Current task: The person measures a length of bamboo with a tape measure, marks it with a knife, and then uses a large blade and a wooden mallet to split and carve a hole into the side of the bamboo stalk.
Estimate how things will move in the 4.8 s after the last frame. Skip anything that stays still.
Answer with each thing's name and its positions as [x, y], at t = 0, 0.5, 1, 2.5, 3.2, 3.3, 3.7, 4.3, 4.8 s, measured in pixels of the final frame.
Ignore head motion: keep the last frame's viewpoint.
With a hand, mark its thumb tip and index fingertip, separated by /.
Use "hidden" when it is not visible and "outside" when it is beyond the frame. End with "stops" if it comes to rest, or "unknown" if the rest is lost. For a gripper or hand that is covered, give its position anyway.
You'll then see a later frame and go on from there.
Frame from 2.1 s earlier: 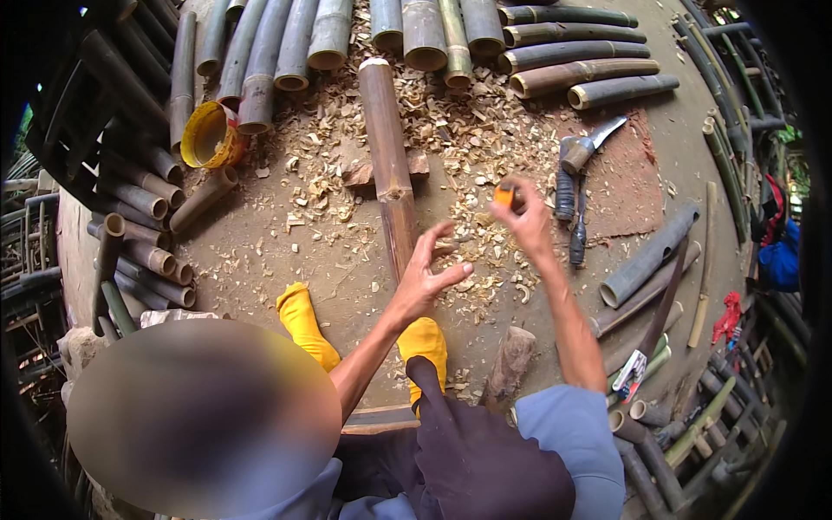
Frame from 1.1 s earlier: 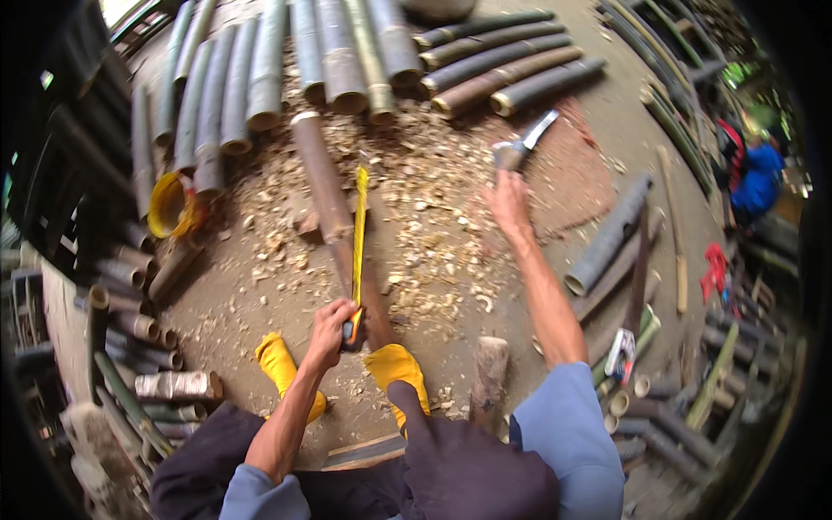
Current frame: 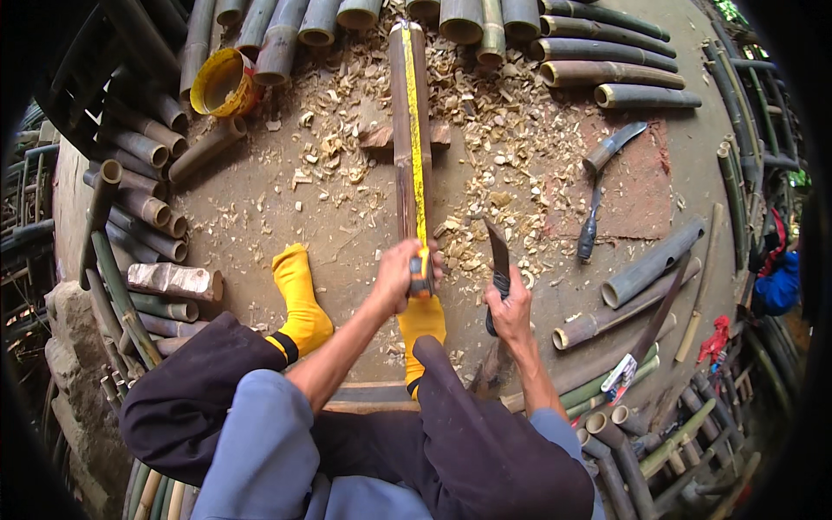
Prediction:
orange and black tape measure: [420, 274] [414, 287] [412, 288] [413, 288] [439, 301] [437, 297] [333, 265] [278, 207] [278, 207]
small curved knife with black handle: [499, 273] [457, 248] [455, 243] [454, 246] [478, 247] [511, 247] [546, 162] [559, 197] [559, 197]
large machete: [614, 144] [614, 144] [614, 144] [614, 144] [614, 144] [614, 144] [614, 144] [611, 148] [676, 178]
short tan bamboo tube: [207, 149] [207, 149] [207, 149] [207, 149] [207, 149] [207, 149] [207, 149] [207, 149] [234, 134]
left hand: [418, 235]/[433, 243] [419, 261]/[427, 272] [420, 262]/[428, 275] [420, 261]/[428, 275] [440, 272]/[454, 278] [429, 266]/[444, 271] [334, 238]/[336, 236] [247, 168]/[231, 146] [256, 136]/[237, 116]
right hand: [492, 286]/[497, 268] [466, 261]/[465, 244] [466, 256]/[464, 240] [471, 262]/[464, 242] [493, 260]/[491, 247] [509, 259]/[514, 238] [544, 196]/[551, 180] [591, 152]/[604, 148] [624, 217]/[644, 213]

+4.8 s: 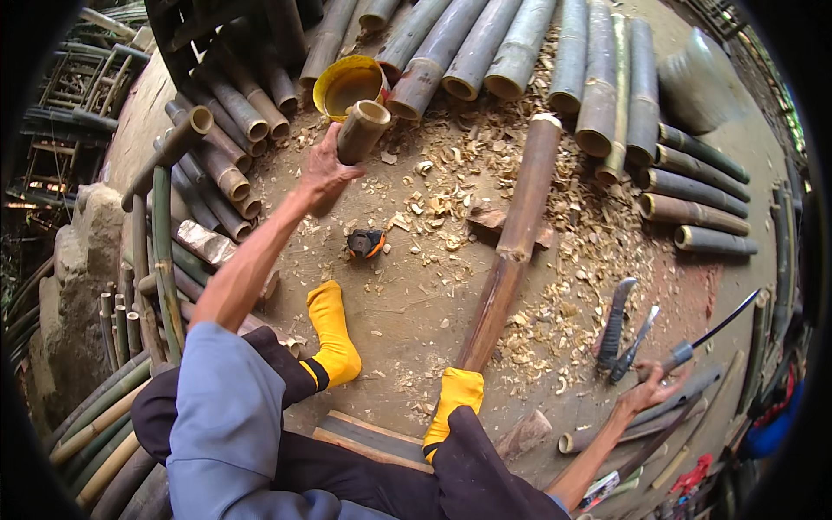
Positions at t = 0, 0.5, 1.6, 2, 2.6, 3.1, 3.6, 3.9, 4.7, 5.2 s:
large machete: [712, 331] [600, 373] [567, 266] [556, 265] [559, 268] [578, 304] [569, 317] [594, 339] [423, 161] [318, 107]
short tan bamboo tube: [347, 153] [484, 317] [484, 307] [479, 316] [474, 313] [471, 314] [467, 317] [357, 200] [313, 155] [313, 155]
left hand: [367, 166]/[354, 135] [473, 273]/[485, 270] [514, 336]/[500, 267] [509, 359]/[500, 288] [511, 368]/[509, 293] [504, 368]/[507, 296] [504, 356]/[506, 289] [446, 230]/[422, 158] [392, 224]/[393, 215] [281, 131]/[278, 112]
right hand: [659, 354]/[676, 353] [501, 393]/[519, 382] [506, 312]/[526, 299] [500, 310]/[523, 296] [502, 309]/[524, 295] [594, 341]/[599, 337] [621, 353]/[623, 346] [586, 394]/[601, 379] [493, 448]/[535, 442] [487, 463]/[523, 456]

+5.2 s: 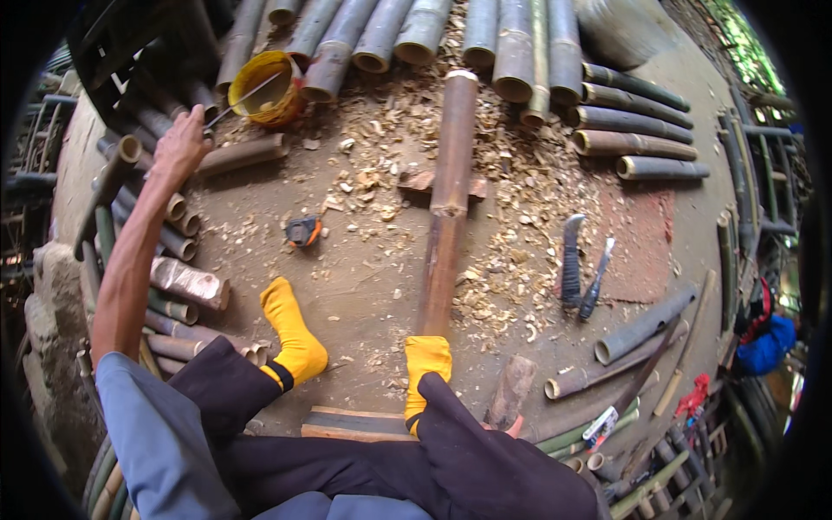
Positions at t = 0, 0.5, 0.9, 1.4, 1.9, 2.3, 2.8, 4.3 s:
large machete: [237, 105] [232, 101] [348, 150] [367, 157] [372, 160] [370, 155] [356, 156] [378, 177]
wooden log mallet: [510, 394] [514, 381] [472, 324] stops
scraped green bamboo pole: [538, 58] [538, 58] [538, 58] [549, 54] [556, 63] [552, 78] [527, 191] [518, 259]
left hand: [205, 137]/[199, 119] [190, 141]/[186, 146] [290, 197]/[289, 208] [321, 208]/[321, 221] [333, 208]/[334, 218] [333, 204]/[335, 214] [326, 207]/[328, 218] [348, 220]/[350, 230]
right hand: [481, 425]/[516, 411] [487, 416]/[522, 396] [515, 260]/[534, 241] [564, 107]/[540, 100] [564, 100]/[555, 97] [527, 140]/[556, 108] [484, 354]/[514, 328] [492, 328]/[512, 315]

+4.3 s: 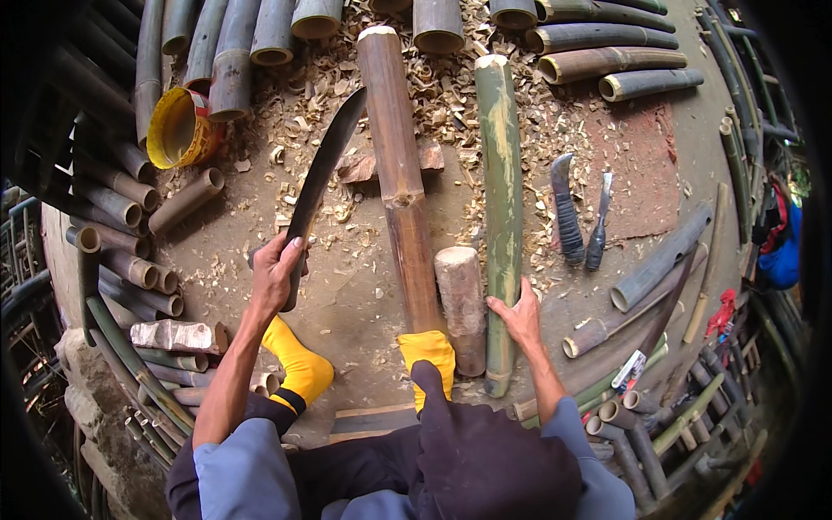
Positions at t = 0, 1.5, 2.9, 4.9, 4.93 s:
large machete: [316, 182] [586, 216] [556, 279] [540, 273] [540, 273]
short tan bamboo tube: [186, 200] [187, 211] [556, 239] [555, 231] [556, 230]
left hand: [298, 241]/[306, 248] [202, 214]/[191, 182] [554, 266]/[566, 207] [558, 262]/[575, 210] [558, 262]/[576, 209]
right hand: [490, 301]/[510, 280] [525, 296]/[536, 291] [495, 333]/[519, 331] [486, 335]/[510, 334] [485, 335]/[510, 333]

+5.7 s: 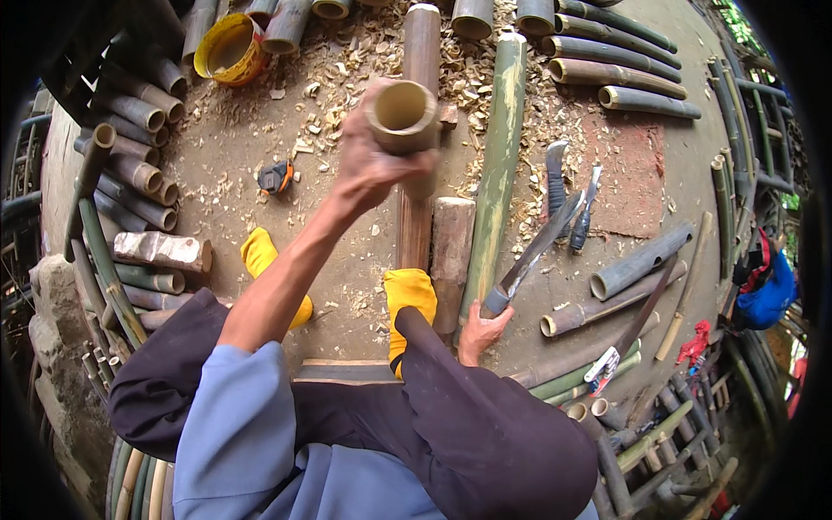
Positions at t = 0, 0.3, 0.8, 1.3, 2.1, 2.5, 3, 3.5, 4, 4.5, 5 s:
large machete: [537, 250] [538, 245] [536, 245] [540, 251] [516, 198] [495, 179] [466, 124] [475, 125] [563, 131] [470, 179] [468, 223]
short tan bamboo tube: [407, 130] [421, 145] [423, 146] [287, 159] [318, 175] [361, 171] [390, 167] [387, 169] [395, 175] stops
left hand: [436, 152]/[420, 99] [454, 173]/[449, 114] [452, 175]/[446, 113] [292, 181]/[288, 173] [269, 185]/[253, 148] [358, 180]/[309, 130] [400, 215]/[358, 154] [400, 226]/[359, 157] [402, 207]/[363, 144] [409, 220]/[369, 159] [413, 223]/[373, 157]
right hand: [478, 302]/[503, 303] [478, 300]/[505, 301] [478, 300]/[504, 300] [479, 303]/[506, 303] [462, 277]/[485, 270] [450, 264]/[468, 256] [420, 206]/[446, 189] [420, 207]/[445, 193] [530, 181]/[556, 168] [526, 203]/[532, 195] [518, 228]/[527, 222]

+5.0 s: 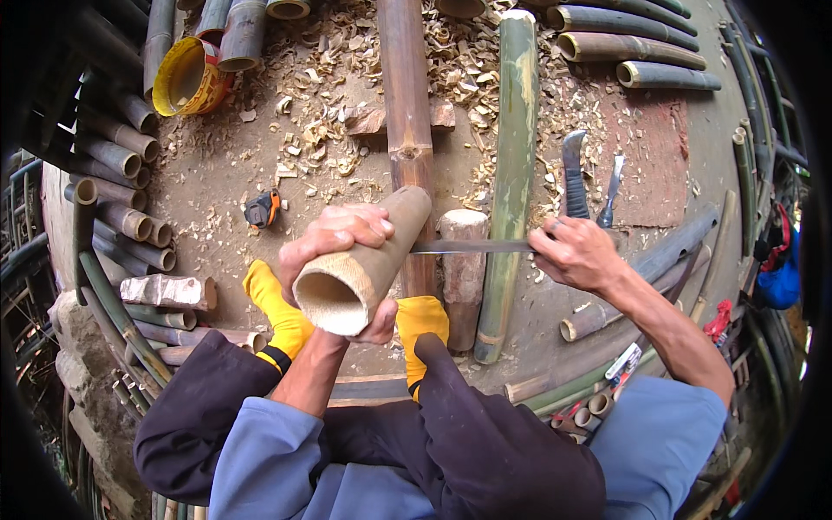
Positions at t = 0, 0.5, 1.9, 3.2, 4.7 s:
large machete: [474, 246] [489, 187] [237, 116] [348, 178] [345, 184]
short tan bamboo tube: [365, 259] [148, 208] stops
wooden log mallet: [463, 278] [463, 278] [523, 278] [609, 110] [512, 261]
left hand: [399, 309]/[337, 236] [373, 260]/[344, 186] [186, 200]/[195, 187] [305, 186]/[288, 187] [271, 202]/[265, 189]
right hand: [532, 248]/[542, 241] [517, 304]/[535, 261] [499, 307]/[555, 246] [506, 226]/[553, 131] [487, 290]/[534, 236]

